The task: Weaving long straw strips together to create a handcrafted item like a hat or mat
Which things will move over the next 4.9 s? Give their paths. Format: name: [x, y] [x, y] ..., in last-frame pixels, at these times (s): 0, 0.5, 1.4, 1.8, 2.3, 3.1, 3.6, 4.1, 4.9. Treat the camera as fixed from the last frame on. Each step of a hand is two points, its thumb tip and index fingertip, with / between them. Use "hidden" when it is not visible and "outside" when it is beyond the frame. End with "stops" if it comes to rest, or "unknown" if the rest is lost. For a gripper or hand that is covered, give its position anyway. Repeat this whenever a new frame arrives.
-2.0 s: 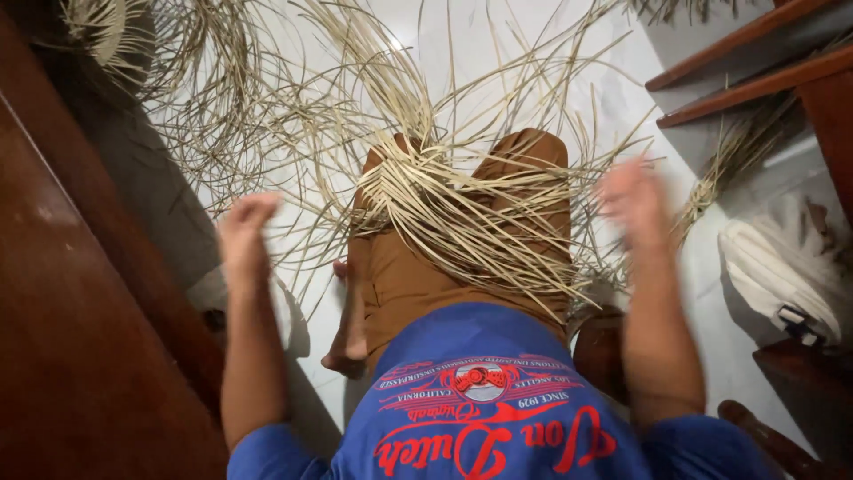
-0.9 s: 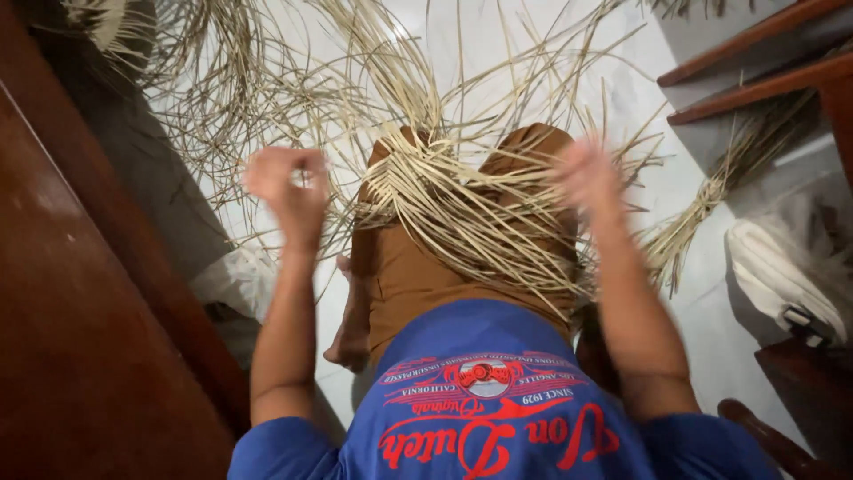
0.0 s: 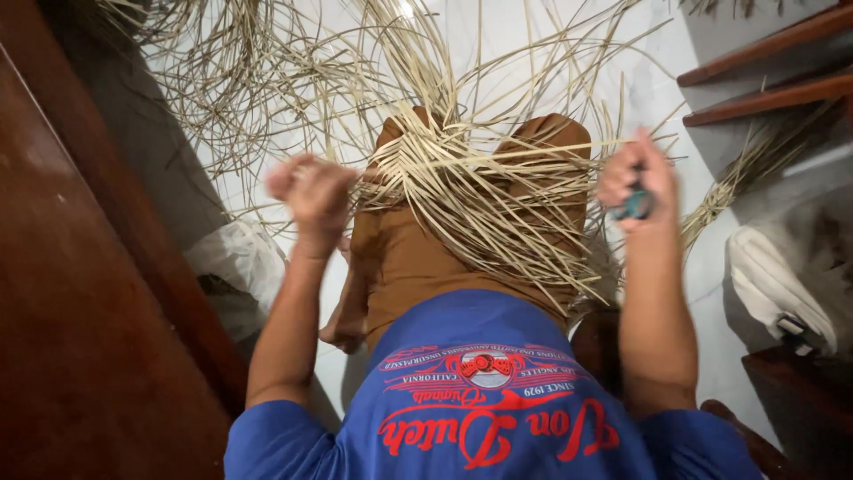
black and teal scissors: [636, 197] [534, 169] [590, 158] [526, 238] [492, 234] [517, 250] [505, 241] [678, 173] [503, 237]
long straw strip: [493, 156] [460, 163] [485, 163] [472, 182] [462, 196] [473, 185] [473, 199] [560, 159] [477, 201]
left hand: [346, 171]/[361, 171] [418, 164]/[419, 169] [450, 194]/[449, 193] [451, 190]/[450, 190] [457, 204]/[457, 199] [447, 192]/[448, 184] [467, 205]/[467, 208] [448, 210]/[456, 194] [461, 211]/[463, 202]
right hand: [646, 130]/[637, 161] [505, 156]/[499, 154] [592, 98]/[602, 111] [506, 188]/[502, 200] [474, 181]/[478, 217] [505, 199]/[492, 220] [484, 189]/[487, 223] [689, 121]/[675, 144] [496, 179]/[484, 211]

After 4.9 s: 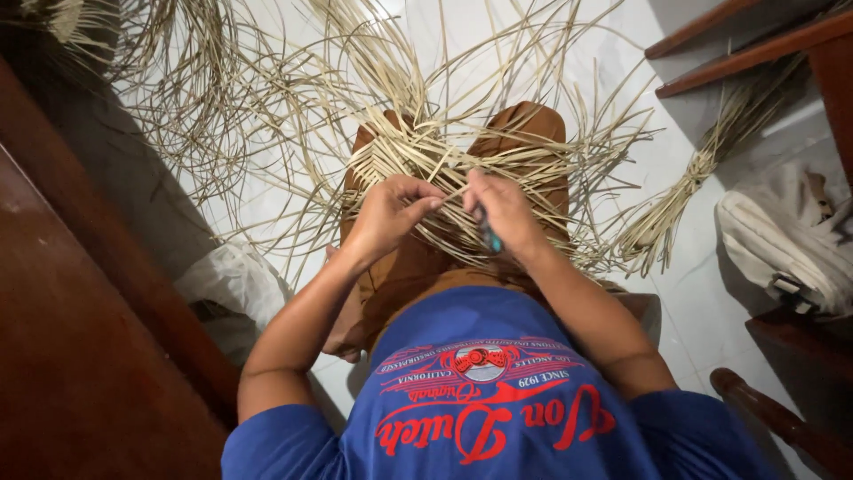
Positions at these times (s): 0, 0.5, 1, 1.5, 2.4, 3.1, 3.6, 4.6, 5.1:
black and teal scissors: [485, 227] [521, 197] [502, 198] [486, 198] [555, 164] [476, 205] [521, 182] [467, 220] [595, 171]
long straw strip: [454, 193] [457, 166] [480, 149] [467, 155] [461, 111] [450, 153] [458, 143] [443, 159] [464, 117]
left hand: [438, 205]/[440, 196] [406, 180]/[400, 169] [461, 169]/[460, 157] [452, 165]/[450, 164] [339, 128]/[344, 122] [429, 149]/[431, 152] [411, 145]/[422, 149] [443, 173]/[442, 169] [326, 129]/[327, 126]
right hand: [471, 169]/[464, 202] [524, 135]/[505, 175] [504, 138]/[495, 175] [494, 144]/[475, 168] [578, 93]/[551, 145] [472, 147]/[452, 189] [526, 114]/[520, 150] [449, 150]/[442, 183] [607, 104]/[599, 136]

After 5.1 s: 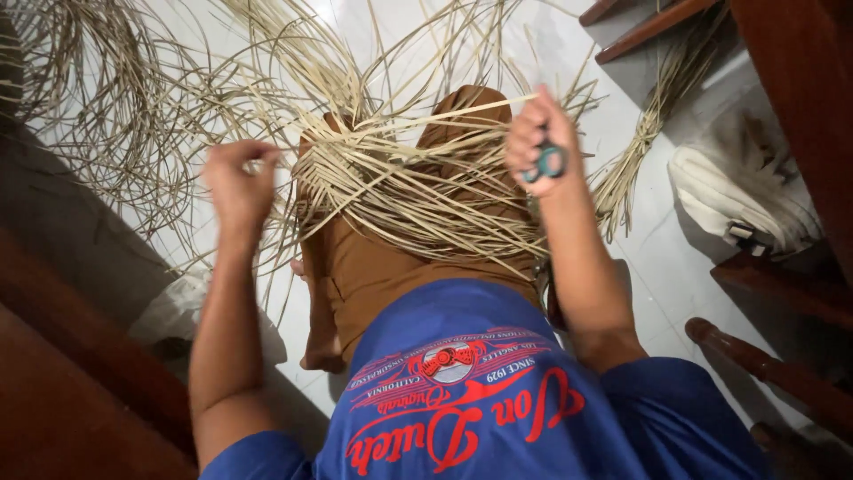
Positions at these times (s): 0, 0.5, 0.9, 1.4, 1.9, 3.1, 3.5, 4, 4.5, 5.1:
black and teal scissors: [545, 155] [482, 188] [434, 214] [430, 210] [560, 143] [403, 137] [616, 49] [399, 160] [505, 112] [432, 177]
long straw strip: [411, 123] [373, 140] [404, 167] [395, 165] [416, 121] [359, 107] [361, 77] [373, 120] [393, 108] [366, 120]
left hand: [278, 156]/[277, 153] [221, 136]/[230, 139] [390, 175]/[395, 177] [385, 177]/[387, 180] [262, 161]/[275, 161] [323, 119]/[324, 113] [153, 137]/[154, 137] [369, 129]/[367, 127] [276, 128]/[278, 130] [305, 117]/[306, 118]
right hand: [545, 88]/[543, 121] [517, 127]/[506, 145] [417, 156]/[408, 201] [405, 158]/[405, 191] [555, 76]/[556, 102] [392, 63]/[401, 101] outside/[632, 23] [382, 94]/[385, 147] [497, 42]/[498, 78] [419, 111]/[410, 128]

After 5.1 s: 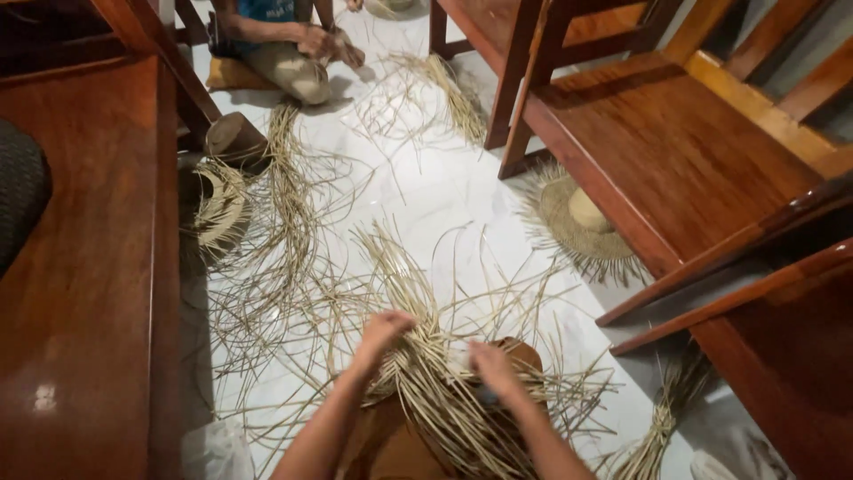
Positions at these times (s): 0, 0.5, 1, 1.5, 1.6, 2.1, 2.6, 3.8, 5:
black and teal scissors: [485, 392] [471, 373] [629, 386] [593, 433] [585, 442] stops
long straw strip: [446, 336] [452, 337] [460, 333] [452, 307] [452, 314] [458, 315] [467, 316] [589, 388] [485, 297]
left hand: [410, 321]/[408, 322] [442, 345]/[437, 350] [290, 282]/[292, 289] [393, 307]/[392, 306] [405, 309]/[405, 311] [449, 340]/[448, 314] [435, 288]/[437, 285] [290, 330]/[294, 324] [329, 353]/[337, 347]
right hand: [484, 343]/[474, 352] [470, 328]/[467, 355] [633, 356]/[643, 369] [587, 412]/[600, 414] [597, 380]/[611, 383] [466, 332]/[463, 326] [500, 329]/[501, 335] unknown

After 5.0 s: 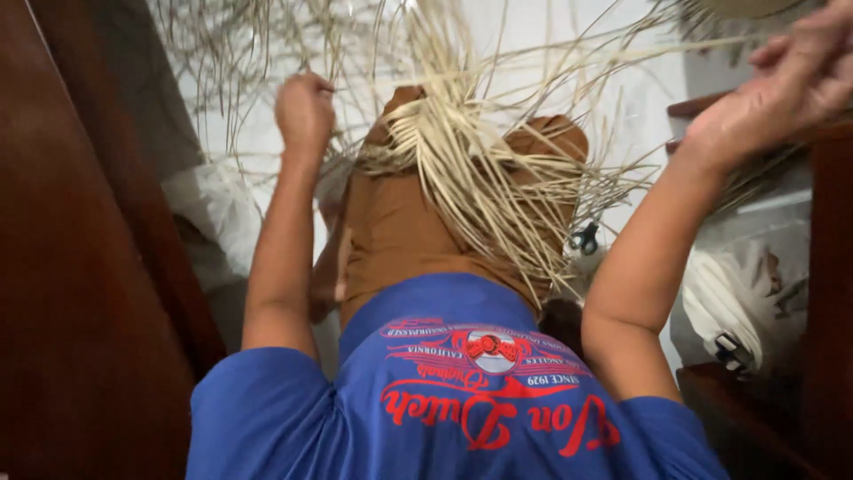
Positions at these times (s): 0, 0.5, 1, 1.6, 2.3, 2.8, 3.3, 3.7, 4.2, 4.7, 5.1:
partly woven straw hat: [433, 129] [433, 129] [432, 133] [435, 127] [439, 141] [445, 144] [439, 133] [441, 129] [447, 130] [446, 135] [446, 148]
long straw strip: [573, 61] [455, 196] [431, 94] [464, 83] [479, 98] [486, 144] [398, 149] hidden hidden hidden hidden
left hand: [321, 105]/[331, 99] [244, 138]/[236, 127] [423, 93]/[418, 102] [408, 104]/[417, 112] [422, 113]/[430, 119] [434, 112]/[433, 117] [422, 119]/[420, 129] [422, 117]/[424, 128] [440, 100]/[428, 128] [427, 108]/[422, 126] [431, 139]/[426, 148]
right hand: [818, 31]/[812, 25] [487, 89]/[483, 90] [443, 94]/[440, 84] unknown

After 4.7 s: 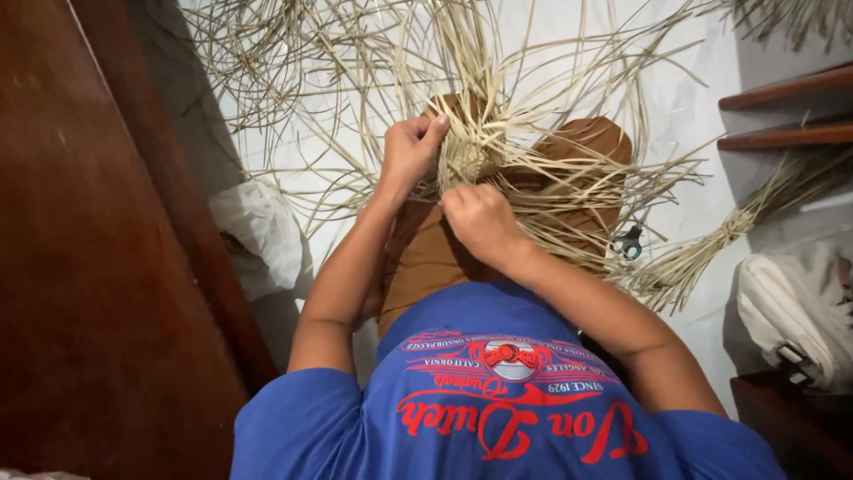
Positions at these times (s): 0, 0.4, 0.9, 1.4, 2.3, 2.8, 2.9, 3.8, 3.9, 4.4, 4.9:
partly woven straw hat: [467, 149] [467, 162] [469, 158] [457, 153] [453, 144] [458, 143] [462, 144] [455, 89] [470, 92] [466, 78] [492, 8]
left hand: [445, 126]/[442, 143] [451, 156]/[447, 164] [472, 162]/[456, 162] [441, 151]/[438, 154] [443, 153]/[427, 154] [444, 158]/[438, 163] [440, 159]/[439, 165] [458, 118]/[460, 107] [463, 120]/[453, 104] [423, 90]/[443, 98] [329, 153]/[391, 168]
right hand: [446, 199]/[452, 202] [480, 159]/[475, 144] [463, 194]/[468, 189] [438, 206]/[441, 172] [418, 86]/[421, 87] [488, 94]/[505, 101] [501, 101]/[498, 99] [521, 257]/[501, 238] [504, 252]/[489, 229] [533, 183]/[540, 188] [578, 98]/[595, 115]

